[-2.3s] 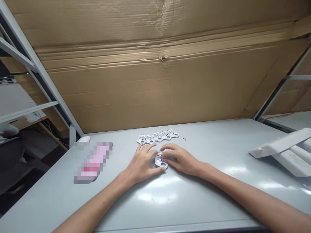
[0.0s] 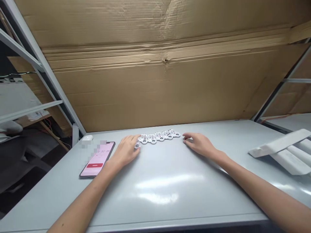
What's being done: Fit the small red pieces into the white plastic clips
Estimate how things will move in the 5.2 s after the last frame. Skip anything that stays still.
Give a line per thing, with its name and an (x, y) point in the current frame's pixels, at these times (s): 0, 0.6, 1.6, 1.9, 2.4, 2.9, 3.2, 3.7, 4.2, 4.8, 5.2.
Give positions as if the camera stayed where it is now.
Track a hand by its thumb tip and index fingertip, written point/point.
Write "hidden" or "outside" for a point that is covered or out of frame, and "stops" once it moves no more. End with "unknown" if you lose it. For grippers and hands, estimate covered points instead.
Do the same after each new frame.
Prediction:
white plastic clip: (138, 144) (134, 140) stops
white plastic clip: (144, 139) (144, 139) (145, 144) (146, 146) (160, 157) (166, 163) stops
small red piece: hidden hidden hidden hidden hidden hidden hidden (174, 141) (177, 143) (178, 141) (185, 132)
left hand: (138, 147)/(142, 137) (141, 149)/(137, 146) (146, 146)/(147, 138) (147, 150)/(145, 139) (163, 168)/(161, 150) (168, 171)/(165, 160) (167, 169)/(166, 157) (165, 165)/(163, 156) (165, 166)/(163, 155) (164, 165)/(163, 154) (169, 178)/(171, 163)
right hand: (186, 140)/(181, 138) (172, 153)/(167, 147) (171, 158)/(166, 153) (172, 158)/(166, 152) (173, 154)/(167, 154) (170, 161)/(167, 165) (170, 159)/(167, 165) (178, 142)/(172, 143) (178, 147)/(172, 139) (177, 143)/(173, 138) (186, 133)/(182, 131)

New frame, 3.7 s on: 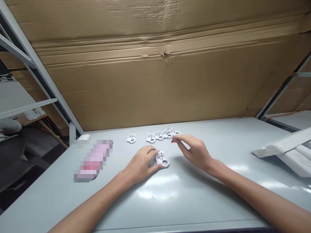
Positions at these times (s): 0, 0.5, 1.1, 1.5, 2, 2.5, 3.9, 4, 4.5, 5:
white plastic clip: (162, 160) (162, 160) (162, 160) (163, 162) (150, 151) (140, 143) (139, 138) stops
white plastic clip: (151, 138) (151, 138) (151, 138) (151, 138) (151, 138) (151, 138) (151, 140) (155, 146) (159, 152) (164, 158)
small red piece: (173, 141) (176, 142) (177, 141) (184, 131) (186, 139) stops
left hand: (163, 166)/(162, 156) (163, 166)/(161, 155) (162, 166)/(161, 155) (167, 180)/(170, 163) (154, 159)/(162, 157) (142, 145)/(147, 138) (159, 162)/(159, 149) (161, 165)/(163, 154) (155, 158)/(157, 145) (160, 163)/(161, 152)
right hand: (178, 141)/(171, 143) (177, 147)/(171, 139) (176, 143)/(172, 137) (186, 132)/(181, 130) (186, 133)/(182, 132) (168, 154)/(162, 154) (169, 156)/(162, 155) (169, 155)/(162, 149) (169, 157)/(158, 152) (169, 157)/(166, 158)

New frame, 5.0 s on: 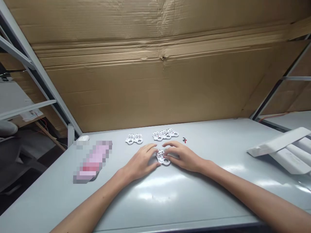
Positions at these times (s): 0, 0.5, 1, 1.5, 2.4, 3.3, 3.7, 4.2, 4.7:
white plastic clip: (163, 158) (165, 159) (164, 159) (164, 159) (164, 159) (155, 152) (153, 148) (150, 143) (146, 138)
small red piece: hidden hidden (176, 138) (175, 142) (176, 144) (182, 141) stops
left hand: (160, 164)/(160, 153) (159, 165)/(161, 154) (160, 165)/(160, 154) (160, 165)/(161, 154) (160, 164)/(161, 155) (156, 164)/(156, 161) (154, 162)/(157, 152) (158, 164)/(157, 149) (150, 153)/(151, 142)
right hand: (168, 157)/(165, 158) (168, 153)/(164, 157) (177, 138)/(173, 133) (173, 140)/(171, 136) (172, 139)/(168, 140) (179, 141)/(179, 141) (167, 160)/(161, 150) (167, 159)/(161, 153) (165, 159)/(160, 149)

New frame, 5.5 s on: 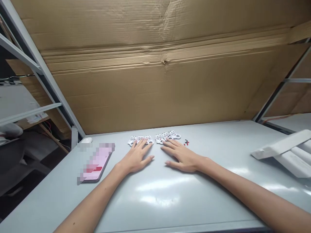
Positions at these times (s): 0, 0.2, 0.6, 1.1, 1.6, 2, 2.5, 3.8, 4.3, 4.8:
white plastic clip: (160, 139) (162, 144) (165, 150) (166, 153) (167, 153) (167, 153) (167, 153) (162, 148) (162, 143) (159, 141)
small red piece: hidden hidden hidden hidden (171, 148) (174, 140) (178, 145) hidden (187, 144) hidden
left hand: (154, 157)/(154, 144) (154, 157)/(155, 146) (164, 172)/(168, 156) (163, 172)/(171, 159) (164, 169)/(170, 160) (163, 171)/(169, 160) (163, 171)/(169, 160) (163, 168)/(164, 152) (164, 160)/(164, 148) (160, 157)/(161, 148)
right hand: (166, 165)/(160, 148) (167, 163)/(161, 154) (173, 149)/(167, 142) (170, 153)/(170, 155) (173, 148)/(170, 150) (175, 138)/(173, 140) (180, 141)/(173, 139) (183, 141)/(177, 140) (172, 161)/(166, 155) (172, 154)/(167, 142)

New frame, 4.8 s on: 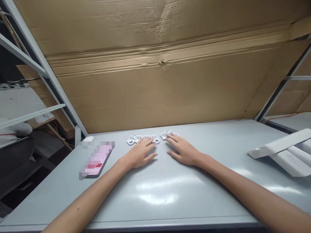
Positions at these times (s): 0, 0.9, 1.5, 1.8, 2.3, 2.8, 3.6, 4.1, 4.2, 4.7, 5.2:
white plastic clip: (165, 135) (164, 147) (162, 153) (161, 154) (160, 154) (160, 154) (158, 154) (160, 148) (162, 145) (157, 137) (158, 135)
small red piece: hidden hidden hidden (164, 148) (172, 137) (172, 140) (178, 140) hidden hidden hidden hidden
left hand: (156, 155)/(157, 147) (152, 161)/(156, 158) (157, 170)/(164, 157) (156, 169)/(163, 158) (155, 168)/(162, 159) (155, 168)/(161, 159) (155, 169)/(163, 158) (153, 163)/(155, 152) (153, 162)/(155, 153) (153, 164)/(155, 155) (154, 162)/(155, 156)
right hand: (168, 152)/(163, 140) (167, 153)/(162, 148) (166, 151)/(163, 154) (166, 149)/(165, 155) (172, 140)/(169, 138) (173, 137)/(169, 139) (178, 142)/(174, 142) (167, 154)/(163, 153) (170, 149)/(164, 149) (169, 142)/(164, 148) (172, 140)/(169, 142)

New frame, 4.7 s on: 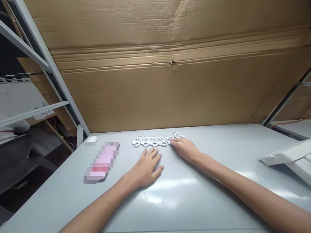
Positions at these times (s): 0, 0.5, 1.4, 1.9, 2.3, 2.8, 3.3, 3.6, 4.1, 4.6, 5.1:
white plastic clip: (178, 136) (179, 136) (174, 151) (168, 157) stops
small red piece: hidden hidden hidden hidden hidden (177, 148) (178, 146) (178, 145) (177, 144) (177, 145) (192, 150)
left hand: (163, 167)/(164, 158) (164, 166)/(164, 158) (164, 167)/(163, 155) (164, 166)/(167, 154) (164, 166)/(170, 160) (163, 166)/(169, 161) (163, 166)/(169, 161) (163, 166)/(168, 161) (163, 166)/(169, 160) (164, 167)/(171, 160) (163, 168)/(168, 159)
right hand: (177, 145)/(172, 151) (182, 143)/(177, 144) (173, 155)/(170, 148) (172, 154)/(167, 156) (171, 154)/(167, 158) (175, 143)/(170, 139) unknown

